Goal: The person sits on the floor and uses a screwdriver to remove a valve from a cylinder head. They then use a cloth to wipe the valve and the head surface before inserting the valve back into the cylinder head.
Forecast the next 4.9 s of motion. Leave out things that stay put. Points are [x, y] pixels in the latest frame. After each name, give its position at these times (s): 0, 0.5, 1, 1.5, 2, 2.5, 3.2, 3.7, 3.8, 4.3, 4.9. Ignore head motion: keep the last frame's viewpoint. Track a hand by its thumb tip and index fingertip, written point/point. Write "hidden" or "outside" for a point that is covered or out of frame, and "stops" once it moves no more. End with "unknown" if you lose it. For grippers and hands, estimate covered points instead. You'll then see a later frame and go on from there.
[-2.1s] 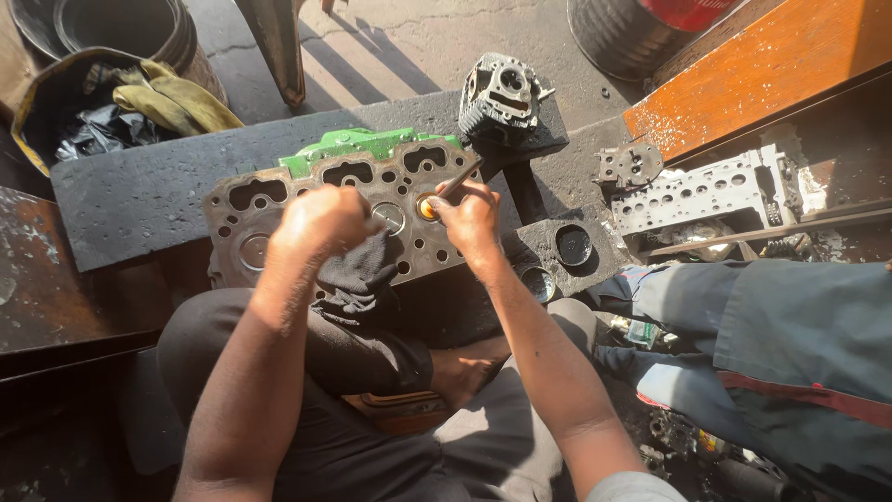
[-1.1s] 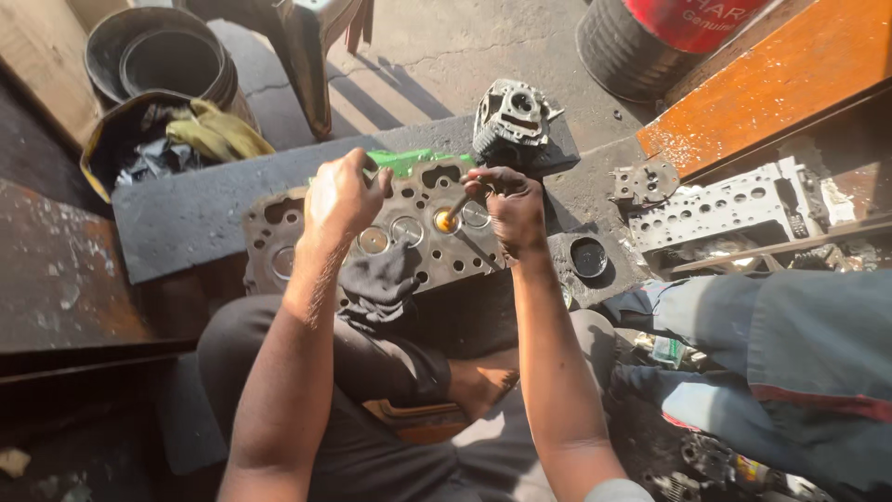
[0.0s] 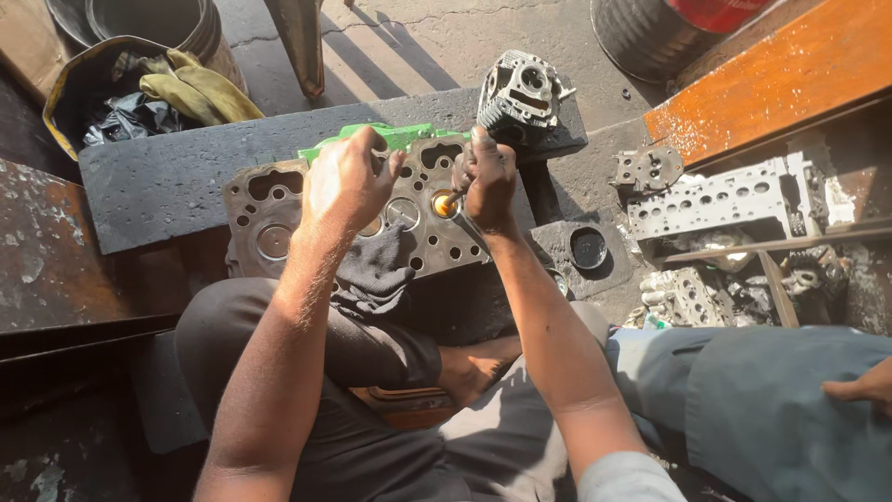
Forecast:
valve lapping stick with orange suction cup: [456, 194] [453, 191] [454, 192] [442, 180] [453, 187] [455, 185] [451, 172] [457, 178] [461, 169] [462, 174] [458, 185]
left hand: [403, 157]/[377, 153] [418, 152]/[399, 138] [464, 180]/[476, 161] [467, 187]/[455, 177] [473, 185]/[458, 178] [466, 188]/[469, 175] [480, 155]/[463, 146] [473, 161]/[466, 148] [470, 160]/[466, 148] [473, 156]/[453, 134] [446, 161]/[452, 106]
right hand: [483, 126]/[478, 173] [462, 150]/[467, 188] [674, 220]/[720, 204] [744, 222]/[739, 215] [818, 206]/[797, 212] [570, 310]/[573, 323] [571, 299]/[575, 312] [499, 170]/[499, 174] [487, 157]/[487, 149] [485, 149]/[482, 140] [466, 159]/[459, 143]

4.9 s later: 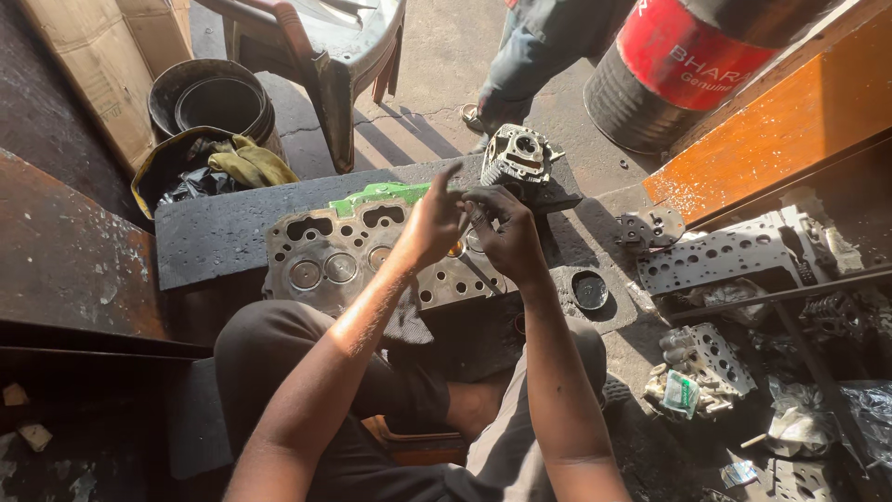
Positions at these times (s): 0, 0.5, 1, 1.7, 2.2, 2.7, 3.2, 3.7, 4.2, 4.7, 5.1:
small round tin of grey paste: [553, 325] [553, 325] [553, 325] [566, 320] [568, 304] stops
small red cap: [524, 323] [524, 323] [524, 323] [524, 323] [525, 322] [544, 283] [549, 277] stops
left hand: [455, 213]/[458, 168] [394, 182]/[385, 163] [386, 175]/[375, 162] [380, 183]/[370, 165] [383, 184]/[369, 166] [382, 186]/[366, 168] [379, 186]/[361, 167] [388, 181]/[366, 159] [403, 196]/[386, 170] [413, 201]/[395, 176] [411, 180]/[406, 176]
right hand: [469, 208]/[464, 195] [471, 207]/[483, 201] [533, 229]/[540, 221] [549, 351]/[546, 309] [530, 332]/[531, 309] [533, 301]/[545, 287] [532, 284]/[557, 279] [565, 226]/[577, 222] [474, 200]/[461, 192] [468, 217]/[479, 193] [495, 220]/[491, 189]

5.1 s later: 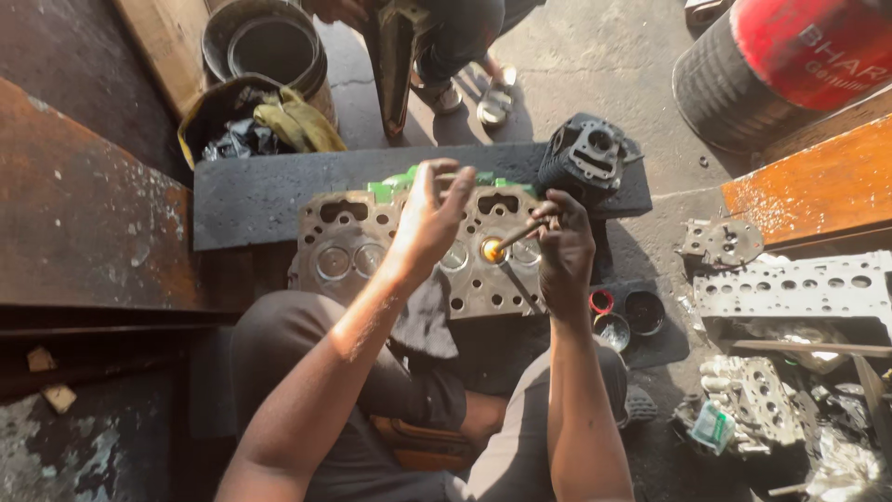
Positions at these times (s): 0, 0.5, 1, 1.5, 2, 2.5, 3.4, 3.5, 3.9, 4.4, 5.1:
left hand: [460, 170]/[455, 161] [455, 179]/[459, 192] [478, 182]/[455, 200] [536, 240]/[534, 232] [545, 241]/[521, 222] [538, 243]/[524, 231] [537, 240]/[519, 227] [538, 243]/[532, 224] [536, 244]/[523, 228] [532, 240]/[510, 227] [538, 250]/[520, 224]
right hand: [548, 230]/[549, 191] [578, 211]/[543, 208] [608, 203]/[532, 210] [585, 211]/[561, 220] [576, 208]/[551, 219] [572, 206]/[548, 218] [565, 207]/[542, 219] [565, 207]/[542, 220] [568, 207]/[545, 219] [569, 207]/[546, 218] [517, 181]/[502, 181]

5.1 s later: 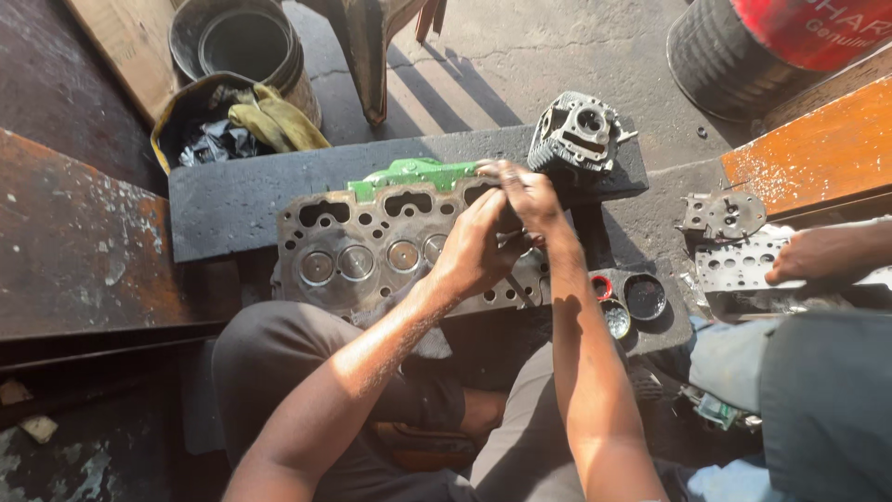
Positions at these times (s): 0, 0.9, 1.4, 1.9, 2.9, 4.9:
valve lapping stick with orange suction cup: [507, 240] [504, 237] [509, 233] [510, 233] [515, 229] [492, 230]
left hand: [531, 239]/[511, 213] [530, 233]/[520, 224] [531, 229]/[524, 218] [530, 228]/[521, 215] [527, 229]/[527, 203] [279, 275]/[206, 238]
right hand: [506, 167]/[492, 168] [462, 178]/[462, 175] [525, 194]/[519, 200] [545, 197]/[533, 207] [539, 199]/[539, 199] unknown

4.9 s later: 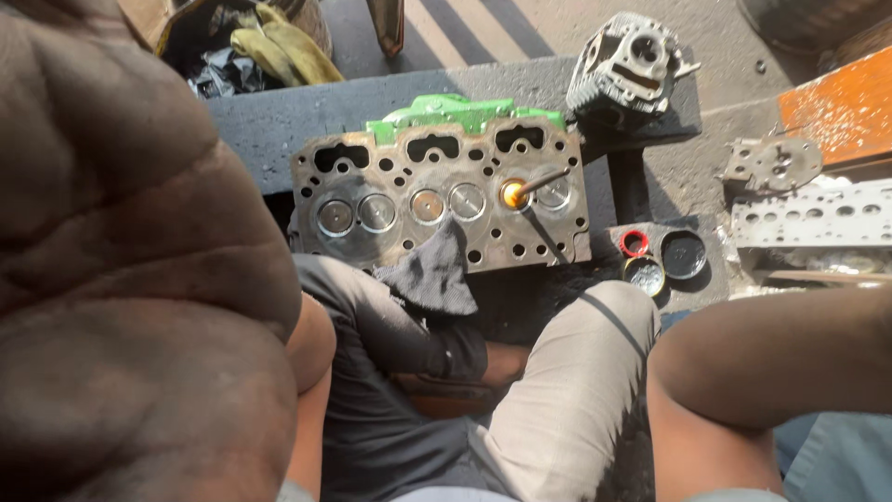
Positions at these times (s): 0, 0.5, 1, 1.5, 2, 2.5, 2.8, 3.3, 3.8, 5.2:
left hand: [299, 232]/[215, 189] [282, 248]/[200, 206] [242, 242]/[162, 199] [545, 184]/[555, 153] [563, 187]/[541, 174] [559, 184]/[535, 168] [472, 106]/[444, 86] [450, 119]/[423, 92] [455, 189]/[456, 173] [469, 190]/[464, 166]

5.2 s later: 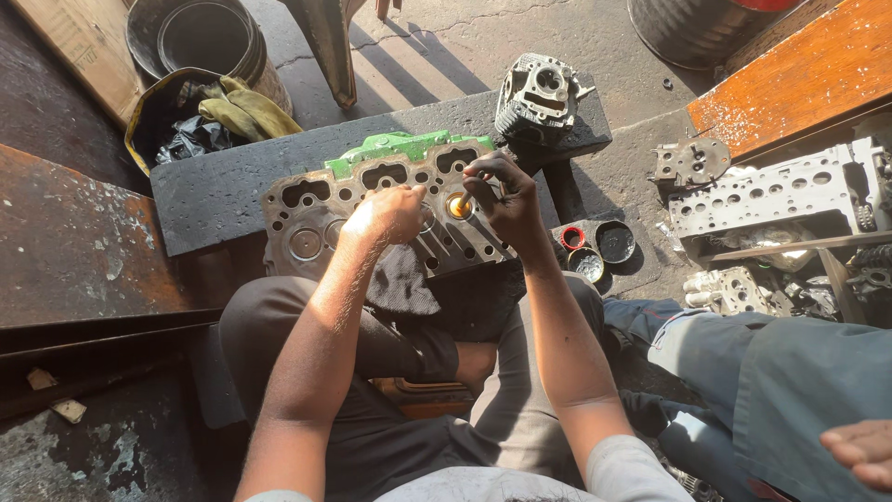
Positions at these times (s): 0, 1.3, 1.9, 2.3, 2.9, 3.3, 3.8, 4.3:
valve lapping stick with orange suction cup: [471, 192] [473, 192] [468, 166] [469, 166] [470, 166] [466, 174] stops
left hand: [426, 213]/[420, 193] [424, 212]/[421, 195] [420, 216]/[411, 200] [423, 213]/[414, 190] [424, 205]/[415, 175] [127, 135]/[175, 78] [168, 132]/[213, 91] [209, 127]/[246, 107]
right hand: [463, 185]/[466, 174] [462, 184]/[465, 175] [462, 172]/[465, 152] [462, 172]/[464, 153] [472, 173]/[475, 151] [661, 175]/[630, 140] [649, 168]/[629, 137] [616, 154]/[598, 129]

